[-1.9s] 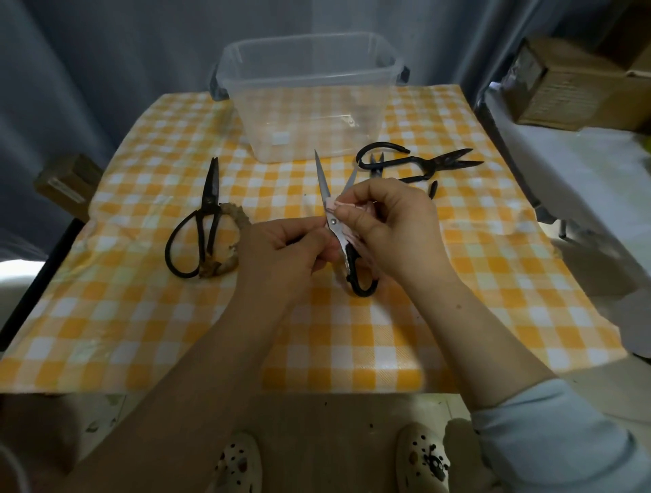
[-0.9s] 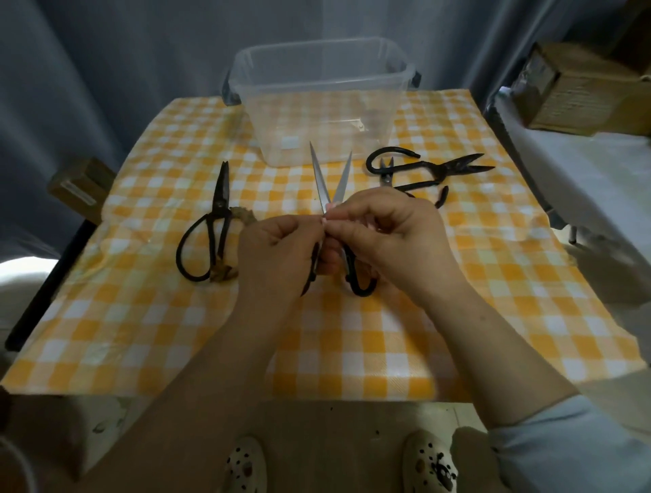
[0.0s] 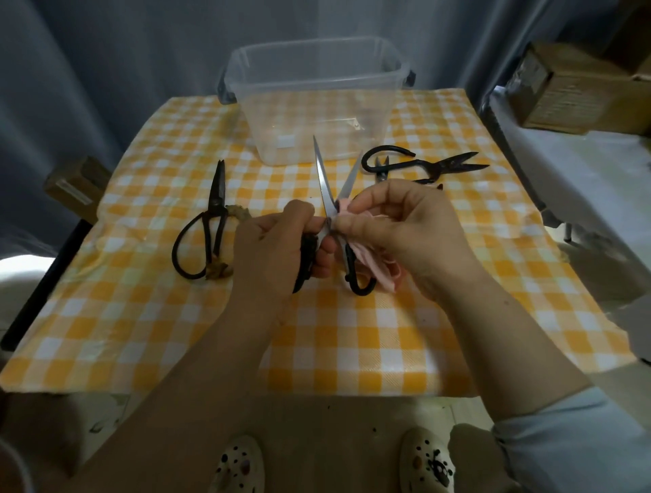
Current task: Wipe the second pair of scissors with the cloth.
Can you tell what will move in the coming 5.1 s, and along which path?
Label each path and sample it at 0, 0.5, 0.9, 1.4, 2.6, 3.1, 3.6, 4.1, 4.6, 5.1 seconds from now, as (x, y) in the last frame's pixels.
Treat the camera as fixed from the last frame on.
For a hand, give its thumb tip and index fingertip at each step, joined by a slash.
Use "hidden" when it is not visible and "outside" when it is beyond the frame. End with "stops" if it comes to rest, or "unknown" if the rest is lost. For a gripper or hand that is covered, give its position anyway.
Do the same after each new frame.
pink cloth: (374, 258) (379, 254) (364, 227) (365, 235) (409, 260) (396, 243) (375, 226) (401, 265) (393, 258) (380, 235)
left hand: (309, 206)/(339, 230) (307, 203)/(341, 232) (305, 197)/(346, 235) (304, 200)/(340, 232) (332, 222)/(338, 229) (333, 226)/(339, 235) (331, 228)/(342, 239) (334, 224)/(344, 238) stops
right hand: (337, 224)/(353, 212) (352, 216)/(364, 204) (333, 218)/(339, 215) (332, 212)/(336, 210) (368, 246)/(370, 223) (367, 200)/(362, 170) (338, 222)/(335, 219) (366, 215)/(362, 215) (358, 217)/(352, 209) (372, 200)/(359, 199)

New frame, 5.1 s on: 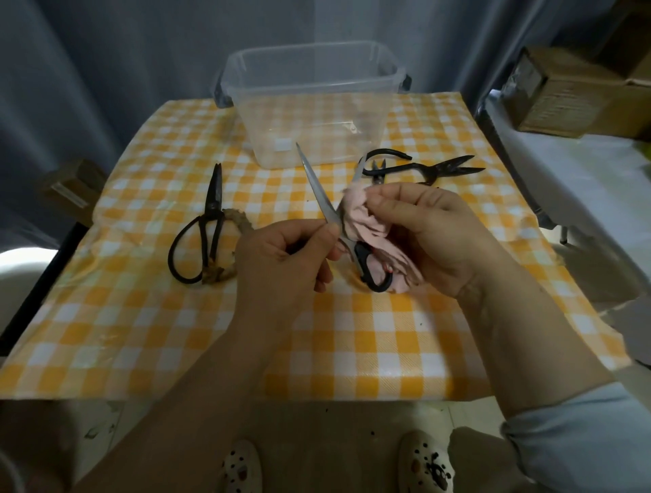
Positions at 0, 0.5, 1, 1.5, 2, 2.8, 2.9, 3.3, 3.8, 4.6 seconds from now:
silver scissors with black plastic handles: (338, 226) (343, 224) (344, 232) (344, 236) (350, 237) (342, 211) (341, 214) (318, 222) (325, 221) (292, 207)
pink cloth: (376, 239) (380, 244) (385, 265) (382, 264) (390, 257) (381, 246) (382, 248) (360, 263) (361, 256) (385, 269)
left hand: (330, 224)/(341, 232) (335, 227)/(347, 234) (336, 231)/(346, 245) (340, 229)/(349, 247) (344, 239)/(352, 247) (331, 215)/(336, 204) (335, 218)/(338, 213) (324, 222)/(333, 231) (328, 221)/(326, 219) (300, 220)/(308, 216)
right hand: (369, 204)/(356, 203) (365, 213)/(359, 202) (346, 234)/(335, 234) (345, 225)/(339, 234) (358, 213)/(357, 222) (378, 182)/(369, 193) (375, 185)/(369, 196) (338, 214)/(345, 225) (357, 202)/(348, 212) (355, 218)/(357, 229)

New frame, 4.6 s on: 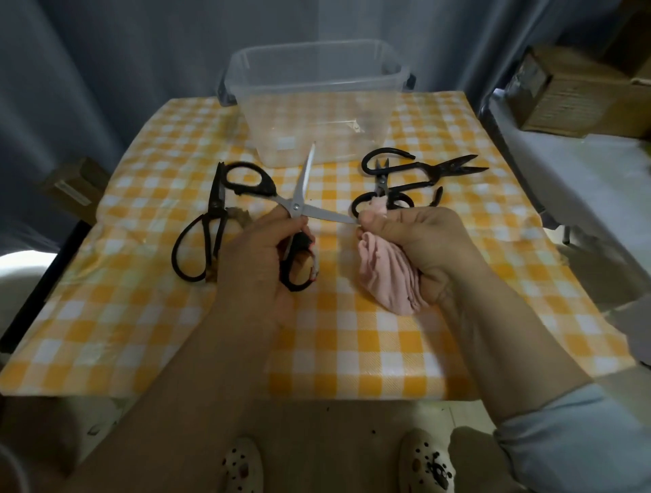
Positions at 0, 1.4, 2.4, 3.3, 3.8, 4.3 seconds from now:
silver scissors with black plastic handles: (296, 206) (342, 214) (346, 212) (337, 222) (314, 207) (307, 206)
pink cloth: (389, 268) (367, 255) (373, 255) (364, 273) (359, 273) (354, 280)
left hand: (304, 219)/(312, 215) (335, 230)/(343, 204) (341, 229)/(341, 204) (335, 228)/(332, 214) (314, 212)/(323, 207) (305, 210)/(308, 208)
right hand: (358, 217)/(361, 228) (343, 224)/(342, 214) (355, 193)/(359, 226) (343, 238)/(338, 237) (341, 232)/(340, 239) (334, 240)/(336, 251)

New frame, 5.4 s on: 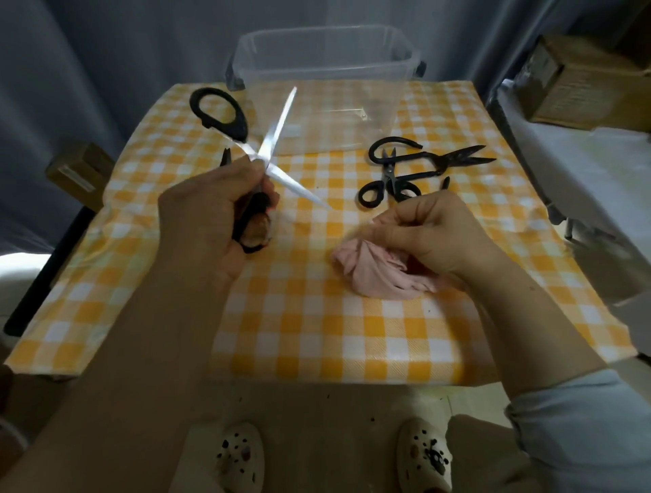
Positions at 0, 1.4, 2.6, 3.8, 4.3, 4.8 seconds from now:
silver scissors with black plastic handles: (263, 164) (343, 207) (348, 215) (340, 211) (351, 210) (349, 207)
pink cloth: (378, 270) (368, 252) (369, 251) (385, 221) (376, 245) (392, 222)
left hand: (266, 166)/(277, 181) (339, 205)/(345, 199) (342, 214)/(349, 211) (341, 209)/(348, 210) (342, 218)/(351, 197) (343, 216)/(353, 195)
right hand: (362, 229)/(364, 235) (358, 212)/(350, 204) (348, 207)/(349, 218) (402, 176)/(398, 181) (361, 210)/(353, 198) (384, 185)/(388, 192)

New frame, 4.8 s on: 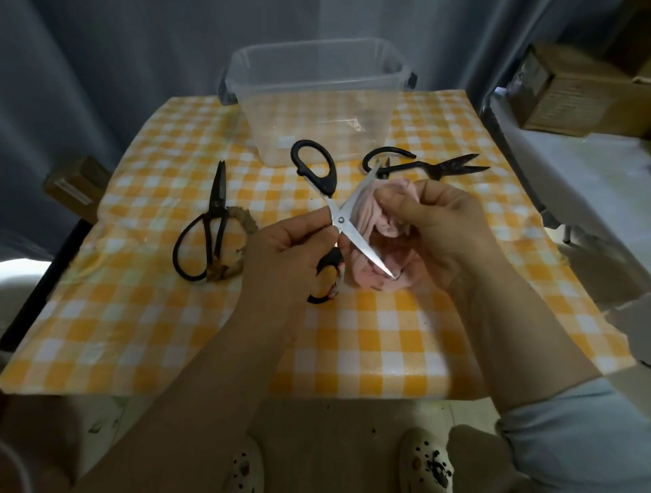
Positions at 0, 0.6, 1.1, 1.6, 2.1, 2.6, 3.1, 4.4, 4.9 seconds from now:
silver scissors with black plastic handles: (341, 220) (345, 216) (340, 214) (351, 223) (350, 232) (350, 237) (352, 236) (341, 228) (343, 226)
pink cloth: (384, 234) (371, 255) (371, 249) (373, 239) (378, 236) (375, 239) (379, 236) (362, 251) (365, 251)
left hand: (335, 229)/(344, 208) (341, 231)/(338, 203) (339, 235)/(336, 205) (347, 233)/(348, 211) (345, 241)/(349, 221) (349, 244)/(348, 230) (353, 241)/(349, 233) (337, 232)/(336, 216) (341, 233)/(340, 218)
right hand: (375, 197)/(380, 204) (347, 228)/(349, 218) (365, 185)/(343, 214) (364, 201)/(360, 207) (362, 202)/(358, 209) (361, 205)/(359, 212) (376, 194)/(371, 206) (347, 216)/(349, 232) (348, 221)/(354, 235)

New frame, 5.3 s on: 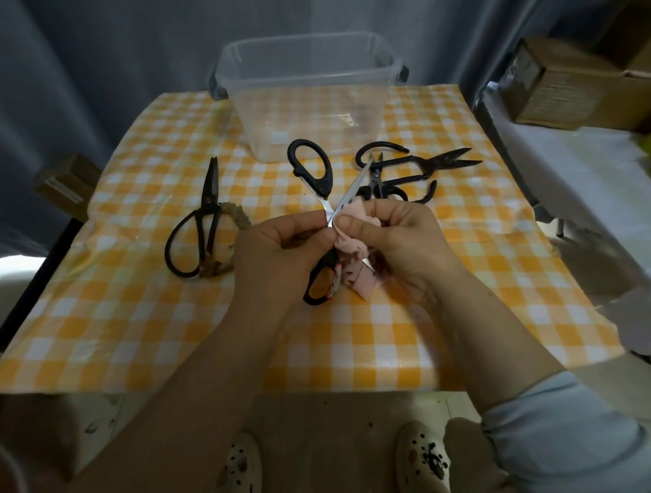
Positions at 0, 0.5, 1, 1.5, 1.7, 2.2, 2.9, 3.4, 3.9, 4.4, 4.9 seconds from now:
silver scissors with black plastic handles: (334, 222) (334, 224) (348, 234) (343, 232) (346, 227) (351, 239) (336, 219) (333, 220) (339, 216) (335, 217) (330, 218)
pink cloth: (357, 249) (355, 249) (372, 230) (363, 240) (365, 232) (388, 215) (348, 234) (350, 235) (356, 235) (361, 228) (347, 251)
left hand: (332, 229)/(331, 210) (333, 233)/(332, 212) (343, 242)/(347, 224) (340, 239)/(343, 223) (348, 238)/(346, 218) (346, 248)/(348, 232) (336, 229)/(340, 200) (337, 233)/(336, 211) (335, 231)/(331, 208) (333, 227)/(330, 208) (330, 226)/(327, 206)
right hand: (336, 222)/(335, 225) (333, 220)/(332, 226) (362, 202)/(359, 199) (347, 216)/(345, 210) (349, 210)/(345, 203) (392, 180)/(395, 178) (337, 225)/(336, 225) (336, 226)/(335, 218) (350, 230)/(339, 214) (359, 217)/(341, 211) (336, 230)/(324, 218)

